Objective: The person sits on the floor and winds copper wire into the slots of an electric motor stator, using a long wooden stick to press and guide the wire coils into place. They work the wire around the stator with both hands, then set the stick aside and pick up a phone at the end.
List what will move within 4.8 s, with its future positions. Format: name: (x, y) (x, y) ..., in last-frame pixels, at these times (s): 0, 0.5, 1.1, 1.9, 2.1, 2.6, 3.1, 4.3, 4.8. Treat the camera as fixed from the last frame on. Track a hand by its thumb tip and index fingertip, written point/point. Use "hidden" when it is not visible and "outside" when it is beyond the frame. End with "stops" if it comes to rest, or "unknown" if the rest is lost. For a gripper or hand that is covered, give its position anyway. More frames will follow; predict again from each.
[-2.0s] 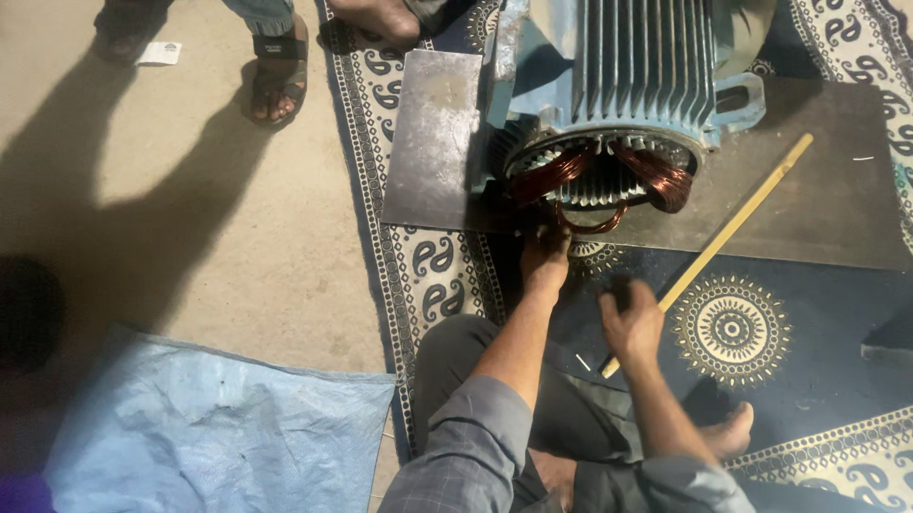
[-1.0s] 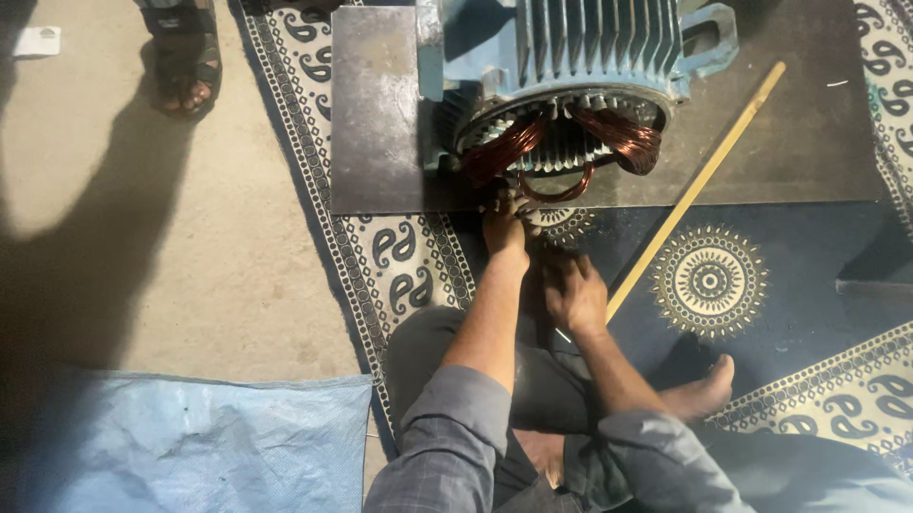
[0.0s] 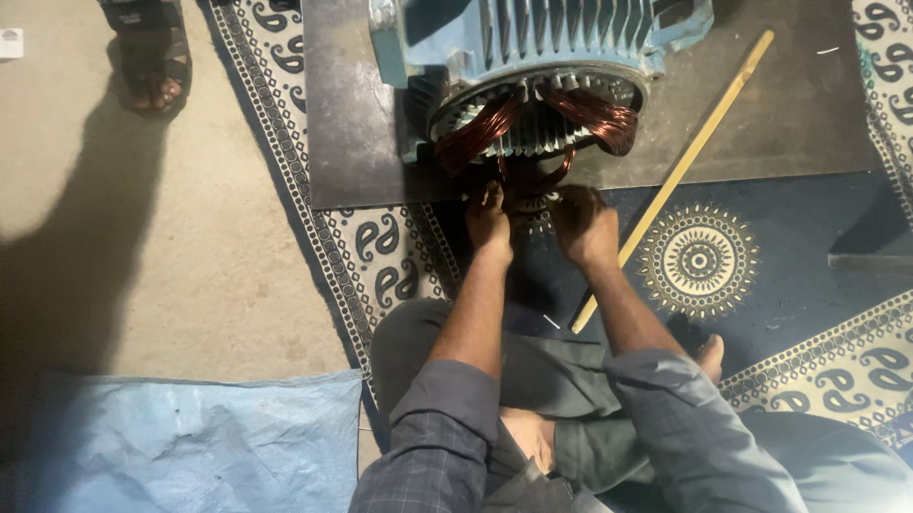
left hand: (494, 176)/(494, 177) (505, 177)/(506, 179) (522, 175)/(497, 167) (519, 166)/(509, 169) (523, 170)/(513, 176) (515, 180)/(500, 182) (508, 180)/(496, 181) (526, 181)/(502, 175) (580, 263)/(567, 249)
right hand: (553, 200)/(563, 191) (551, 175)/(558, 180) (540, 185)/(555, 189) (546, 212)/(556, 214) (555, 179)/(590, 171) (550, 163)/(569, 136) (552, 160)/(562, 155) (529, 231)/(530, 215) (542, 316)/(550, 297)

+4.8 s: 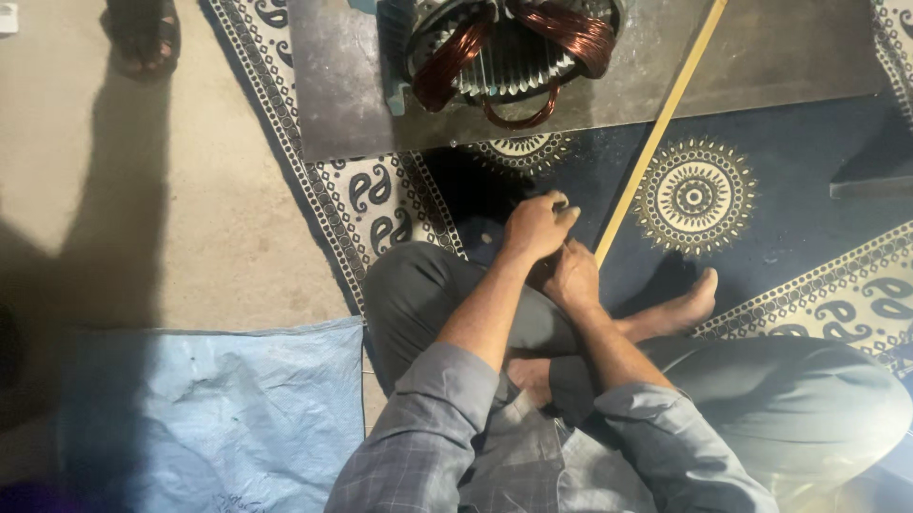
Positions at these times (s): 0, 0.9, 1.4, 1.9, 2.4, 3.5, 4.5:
left hand: (577, 212)/(564, 200) (553, 192)/(535, 185) (505, 153)/(489, 142) (513, 198)/(495, 179) (510, 205)/(494, 187) (513, 210)/(499, 189) (522, 211)/(508, 193)
right hand: (542, 269)/(549, 250) (543, 249)/(545, 241) (528, 255)/(539, 245) (525, 248)/(537, 247) (519, 251)/(529, 247) (520, 251)/(531, 246) outside

